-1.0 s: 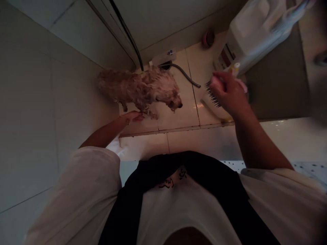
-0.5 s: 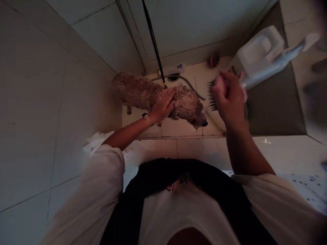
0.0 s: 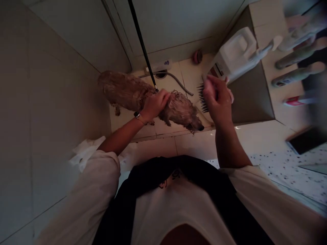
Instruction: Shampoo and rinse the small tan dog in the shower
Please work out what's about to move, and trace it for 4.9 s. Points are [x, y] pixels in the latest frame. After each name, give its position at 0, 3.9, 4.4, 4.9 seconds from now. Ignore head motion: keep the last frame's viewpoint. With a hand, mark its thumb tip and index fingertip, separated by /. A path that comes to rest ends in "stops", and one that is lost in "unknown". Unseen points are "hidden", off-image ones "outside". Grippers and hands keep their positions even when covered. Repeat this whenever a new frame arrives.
pink bristled grooming brush: [207, 95] [130, 97] [131, 111] [140, 104]
small tan dog: hidden [170, 81] [162, 83] [164, 85]
right hand: [204, 91]/[205, 78] [122, 104]/[117, 95] [122, 122]/[118, 115] [131, 116]/[126, 106]

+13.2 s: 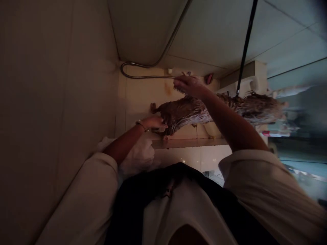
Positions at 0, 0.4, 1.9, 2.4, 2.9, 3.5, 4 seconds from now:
pink bristled grooming brush: [183, 84] [183, 82] [168, 92] [173, 99] [177, 106] [157, 109] [153, 116]
small tan dog: [209, 110] [218, 108] [218, 108] [210, 105] [212, 105] [210, 107] [206, 107]
left hand: [168, 126]/[160, 127] [165, 77]/[179, 80] [180, 94]/[177, 85] unknown
right hand: [177, 83]/[176, 85] [191, 61]/[172, 72] [191, 77]/[185, 79] [179, 101]/[177, 99] [190, 100]/[185, 101] [195, 102]/[189, 101] [178, 108]/[174, 103]

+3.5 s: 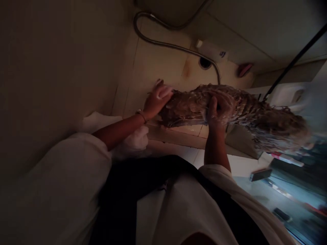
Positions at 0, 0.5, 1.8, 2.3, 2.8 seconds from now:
pink bristled grooming brush: [164, 93] [157, 100] [155, 61] hidden hidden
small tan dog: [229, 109] [224, 109] [227, 107] [224, 106] [222, 106]
left hand: [173, 97]/[170, 91] [160, 95]/[162, 93] [157, 61]/[156, 58] unknown
right hand: [214, 98]/[206, 94] [189, 99]/[186, 91] [181, 94]/[180, 86] [183, 106]/[181, 96] [210, 97]/[213, 86]

